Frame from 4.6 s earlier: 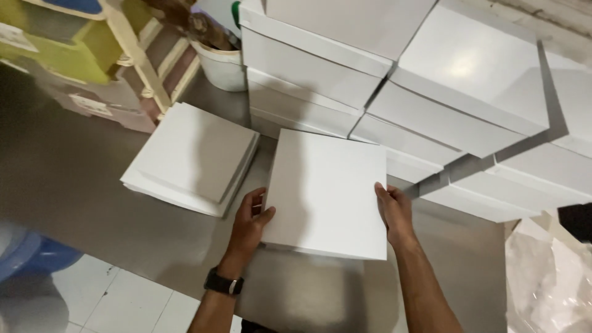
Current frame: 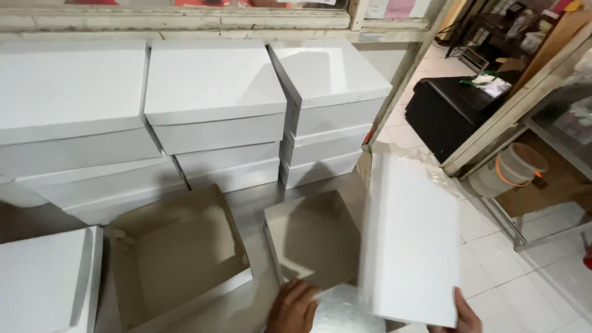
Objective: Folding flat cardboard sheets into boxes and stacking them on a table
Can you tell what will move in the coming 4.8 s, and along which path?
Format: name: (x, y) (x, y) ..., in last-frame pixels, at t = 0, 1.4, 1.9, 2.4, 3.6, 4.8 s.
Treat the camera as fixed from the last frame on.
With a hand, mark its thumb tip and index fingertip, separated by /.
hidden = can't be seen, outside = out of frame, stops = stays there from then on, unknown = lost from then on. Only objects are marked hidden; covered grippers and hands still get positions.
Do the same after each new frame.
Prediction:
large white box lid: (413, 240) (289, 220) (184, 240) (183, 246) (130, 282) outside
small box base with pale interior: (314, 242) hidden (307, 244) (307, 244) (307, 244) (353, 224)
left hand: (317, 299)/(319, 291) (249, 284)/(236, 257) (141, 293)/(119, 284) (141, 299)/(123, 286) outside outside
right hand: (439, 298)/(454, 286) (346, 225)/(342, 228) (234, 228)/(246, 230) (229, 238)/(242, 237) (209, 332)/(206, 285) (395, 266)/(384, 265)

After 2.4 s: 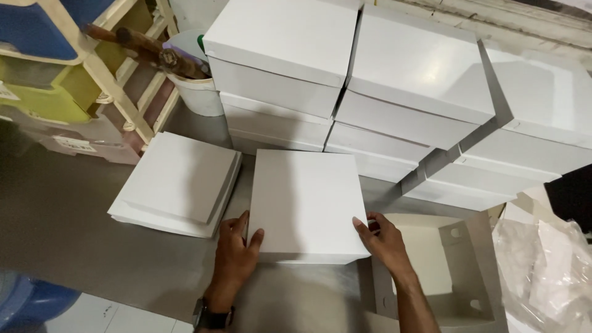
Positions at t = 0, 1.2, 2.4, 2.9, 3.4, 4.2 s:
large white box lid: (307, 204) (252, 211) (93, 196) (55, 217) (82, 210) (101, 212)
small box base with pale interior: (433, 270) (433, 270) (462, 265) (316, 234) (303, 232) (299, 237)
left hand: (260, 231)/(247, 211) (164, 244)/(168, 225) (131, 261)/(133, 246) (103, 286)/(106, 274) (109, 276)/(118, 269) (121, 289)/(117, 306)
right hand: (355, 219)/(359, 222) (336, 302)/(338, 255) outside/(483, 326) (359, 292)/(346, 291) (339, 290)/(312, 283) (314, 289)/(306, 283)

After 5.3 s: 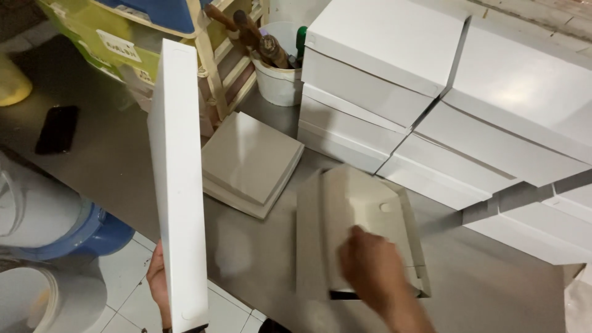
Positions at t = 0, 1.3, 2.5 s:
large white box lid: (179, 185) (263, 183) hidden
large box base with brown interior: (370, 242) (370, 242) (320, 282)
small box base with pale interior: (356, 231) (516, 319) (471, 299)
left hand: (164, 241)/(176, 231) (216, 235)/(228, 224) (276, 273)/(258, 246)
right hand: (351, 245)/(351, 252) (468, 326)/(475, 332) unknown

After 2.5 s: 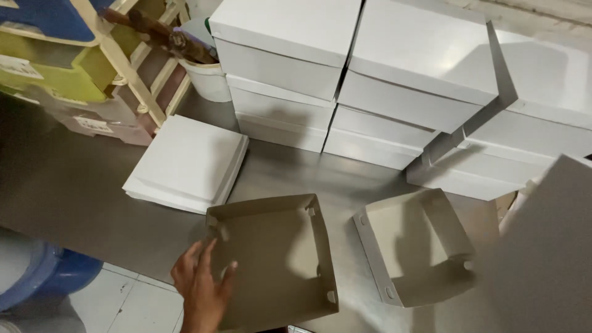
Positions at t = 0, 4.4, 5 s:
large box base with brown interior: (271, 261) (408, 223) (408, 223)
small white box lid: (190, 159) (273, 149) (282, 200)
left hand: (237, 264)/(216, 242) (194, 216)/(185, 192) (236, 241)/(203, 208)

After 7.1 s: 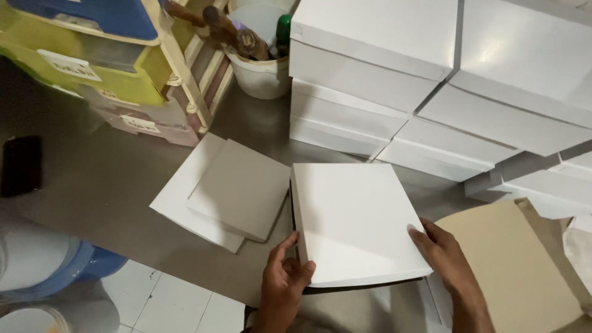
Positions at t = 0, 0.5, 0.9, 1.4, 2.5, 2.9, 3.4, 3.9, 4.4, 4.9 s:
small box base with pale interior: (361, 286) (359, 297) hidden hidden hidden (354, 302) (346, 300) (352, 304) hidden hidden
small white box lid: (356, 223) (350, 232) (350, 239) (354, 238) (354, 249) (356, 236) (354, 233) (352, 236) (348, 230) (348, 226)
left hand: (311, 262)/(297, 233) (304, 274)/(296, 249) (304, 286)/(294, 263) (298, 255)/(296, 256) (309, 270)/(303, 265) (311, 280)/(299, 249) (310, 292)/(289, 243) (312, 303)/(289, 255) (314, 300)/(293, 252) (315, 294)/(299, 253)
right hand: (412, 228)/(405, 220) (408, 238)/(406, 232) (406, 248)/(409, 242) (410, 244)/(405, 239) (409, 254)/(410, 238) (410, 288)/(417, 243) (408, 304)/(417, 260) (412, 305)/(422, 270) (407, 286)/(427, 267) (410, 278)/(425, 275)

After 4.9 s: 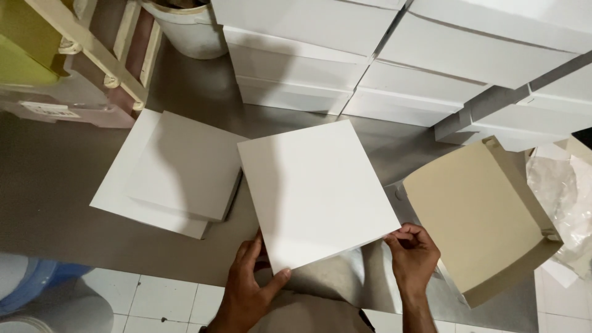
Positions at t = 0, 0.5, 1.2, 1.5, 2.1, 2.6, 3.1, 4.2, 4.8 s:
small white box lid: (316, 192) (313, 190) (313, 190) (313, 191) (312, 192) (310, 192) (313, 209) (312, 229) (310, 229)
left hand: (288, 269)/(268, 230) (285, 270)/(269, 229) (284, 273)/(263, 231) (286, 275)/(265, 233) (285, 278)/(261, 235) (244, 196)/(214, 170) (247, 195)/(234, 176) (263, 176)/(266, 169) (257, 193)/(242, 171)
right hand: (384, 234)/(398, 229) (382, 231)/(396, 221) (395, 222)/(392, 217) (389, 218)/(386, 209) (389, 219)/(384, 212) (389, 220)/(384, 214) (387, 220)/(392, 232) (370, 179)/(365, 176) (367, 188)/(366, 187)

